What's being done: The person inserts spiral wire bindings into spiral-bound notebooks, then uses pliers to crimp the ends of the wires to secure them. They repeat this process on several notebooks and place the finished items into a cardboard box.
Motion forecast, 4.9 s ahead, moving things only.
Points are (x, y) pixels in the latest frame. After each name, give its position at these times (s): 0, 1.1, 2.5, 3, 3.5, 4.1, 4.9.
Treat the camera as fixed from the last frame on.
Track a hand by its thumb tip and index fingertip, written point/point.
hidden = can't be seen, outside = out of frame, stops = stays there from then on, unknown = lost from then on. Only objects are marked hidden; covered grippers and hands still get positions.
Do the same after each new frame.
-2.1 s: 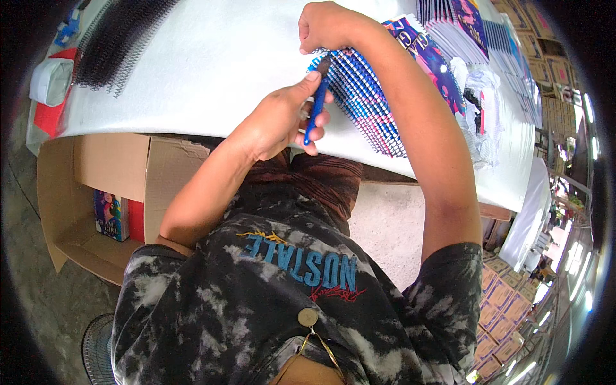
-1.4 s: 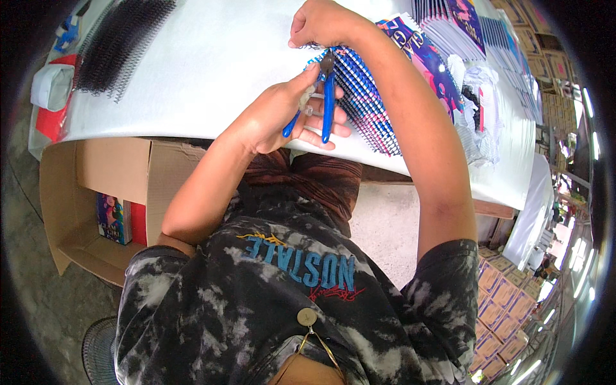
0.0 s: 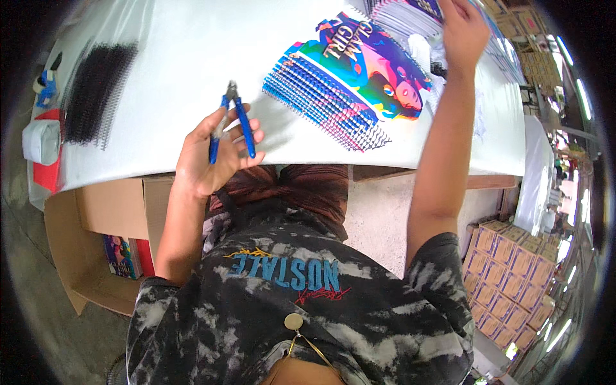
blue-handled pliers: (232, 117) (263, 86) (251, 115) (244, 116) (254, 98) (256, 100) (244, 118)
left hand: (223, 111)/(250, 109) (260, 79)/(290, 106) (246, 85)/(291, 104) (242, 87)/(279, 110) (268, 97)/(268, 113) (271, 103)/(254, 110) (246, 86)/(276, 112)
right hand: outside (297, 74)/(290, 43) (300, 85)/(291, 40) (301, 82)/(292, 38) (295, 82)/(294, 34) (291, 88)/(289, 25) (290, 82)/(283, 21)

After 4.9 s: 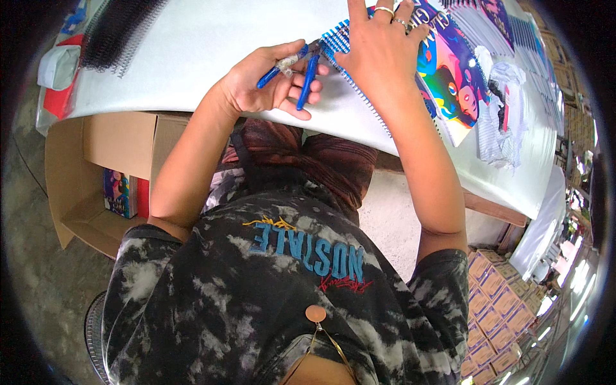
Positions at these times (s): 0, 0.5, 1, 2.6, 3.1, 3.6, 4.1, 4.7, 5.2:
blue-handled pliers: (298, 69) (292, 71) (288, 73) (199, 12) stops
stack of purple-green spiral notebooks: (414, 72) (413, 70) (419, 69) (401, 113) (442, 100) (421, 90) stops
purple-green Glam Girl notebook: hidden hidden hidden outside outside outside outside (432, 74) (432, 74)
left hand: (304, 38)/(329, 74) (304, 44)/(315, 82) (312, 66)/(302, 85) (415, 110)/(407, 25) (411, 113)/(397, 42) (292, 43)/outside outside (404, 69)/(395, 16) outside
right hand: (352, 49)/outside (341, 53)/outside (342, 46)/outside (441, 129)/(427, 103) (431, 125)/(461, 104) (442, 110)/(443, 109) (400, 55)/(380, 38) (334, 104)/(337, 78) (337, 1)/(329, 1)

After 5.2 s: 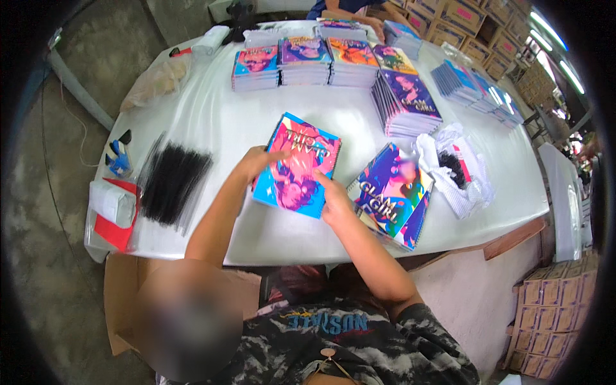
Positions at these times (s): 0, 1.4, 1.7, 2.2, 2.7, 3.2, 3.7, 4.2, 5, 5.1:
stack of purple-green spiral notebooks: (390, 204) (390, 204) (390, 204) (390, 204) (390, 204) (378, 222) (353, 182) (353, 175) (176, 61) (180, 60)
purple-green Glam Girl notebook: (390, 190) (390, 190) (390, 190) (390, 190) (390, 190) (387, 203) (358, 198) (360, 172) (175, 54) (179, 54)
stack of pink-blue spiral notebooks: (296, 166) (235, 45) (247, 55) stops
left hand: (286, 153)/(281, 154) (223, 49)/(221, 56) (238, 54)/(231, 63) (235, 53)/(229, 43) (328, 136)/(320, 136) (366, 197)/(350, 194) (335, 210)/(311, 163) (332, 195)/(317, 167) (164, 76)/(168, 78) (170, 69)/(173, 74)
right hand: (313, 169)/(308, 168) (274, 186)/(275, 168) (272, 185)/(273, 169) (270, 186)/(272, 172) (371, 209)/(377, 202) (402, 227)/(401, 211) (368, 216)/(379, 179) (364, 205)/(369, 183) (278, 180)/(293, 150) (279, 180)/(294, 153)

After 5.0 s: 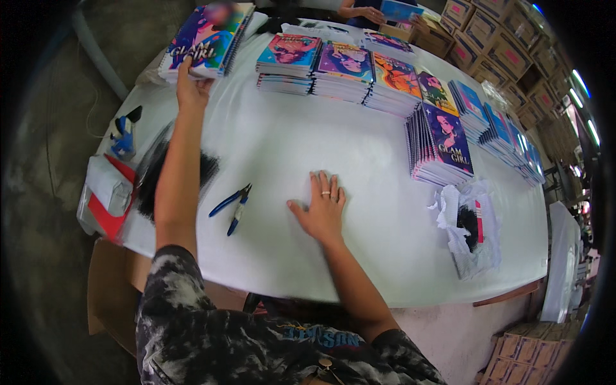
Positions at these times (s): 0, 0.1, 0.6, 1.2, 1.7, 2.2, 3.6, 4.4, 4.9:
stack of purple-green spiral notebooks: (207, 43) (213, 42) (240, 66) stops
purple-green Glam Girl notebook: (207, 37) (213, 36) (242, 60) (240, 66) stops
stack of unbound Glam Girl notebooks: hidden hidden hidden hidden (150, 319) (150, 307) (150, 305) (132, 307) (135, 233)
left hand: (190, 59)/(195, 60) (200, 51)/(203, 56) (236, 67)/(237, 75) (196, 234)/(192, 210) (170, 318)/(167, 314) (154, 312)/(162, 305) (146, 310)/(150, 302) (132, 321)/(131, 313) (113, 268)/(121, 240)
right hand: (292, 203)/(315, 174) (293, 204)/(315, 177) (294, 204)/(315, 178) (299, 197)/(313, 175) (318, 258)/(322, 229) (366, 274)/(374, 252) unknown

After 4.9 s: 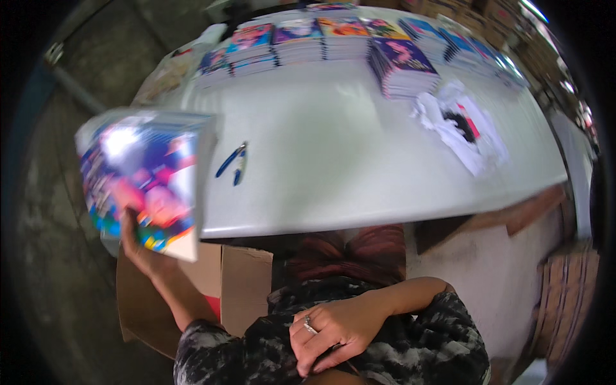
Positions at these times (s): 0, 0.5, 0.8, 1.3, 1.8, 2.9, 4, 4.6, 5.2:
stack of unbound Glam Girl notebooks: (146, 181) (358, 120) (346, 115) stops
purple-green Glam Girl notebook: hidden (359, 115) (355, 109) (332, 183) (341, 182) (351, 166) (348, 177) (341, 186) (325, 197)
black spiral wire coil: hidden hidden hidden hidden (207, 170) (294, 136) (287, 147) (290, 159) (257, 162)
left hand: (128, 215)/(135, 192) (352, 109)/(341, 110) (342, 148)/(350, 122) (292, 192)/(289, 175) (202, 195)/(192, 195) (291, 134)/(288, 151) (288, 150)/(288, 136) (283, 166)/(290, 141) (301, 210)/(264, 160)
right hand: (322, 371)/(307, 374) (386, 196)/(405, 172) (354, 167)/(372, 139) (359, 193)/(359, 177) (369, 191)/(364, 174) (382, 172)/(378, 157) (375, 185)/(369, 172) (369, 196)/(363, 179) (350, 215)/(348, 197)

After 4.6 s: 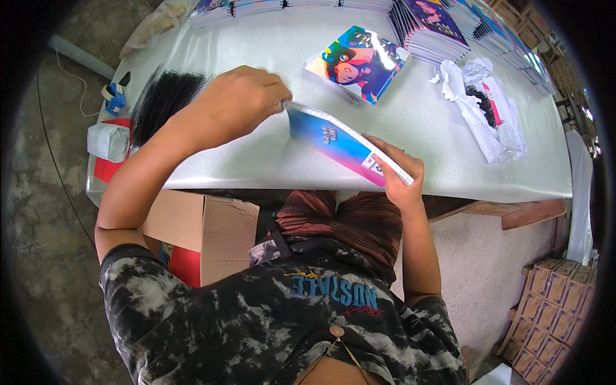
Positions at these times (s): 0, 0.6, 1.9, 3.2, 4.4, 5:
purple-green Glam Girl notebook: (342, 142) (321, 153) (311, 161) (391, 143) (418, 142) (409, 135)
black spiral wire coil: (284, 103) (246, 104) (279, 143) (418, 139) (431, 116) (420, 109)
purple-green Glam Girl notebook: (359, 62) (359, 62) (359, 62) (359, 62) (367, 62) (328, 144)
left hand: (275, 111)/(286, 82) (292, 164)/(253, 102) (320, 202)/(307, 157) (365, 203)/(374, 146) (329, 86)/(337, 76) (269, 142)/(270, 120)
right hand: (373, 159)/(370, 139) (348, 178)/(349, 157) (340, 177)/(333, 159) (344, 196)/(375, 136) (382, 161)/(411, 123) (355, 159)/(352, 144)

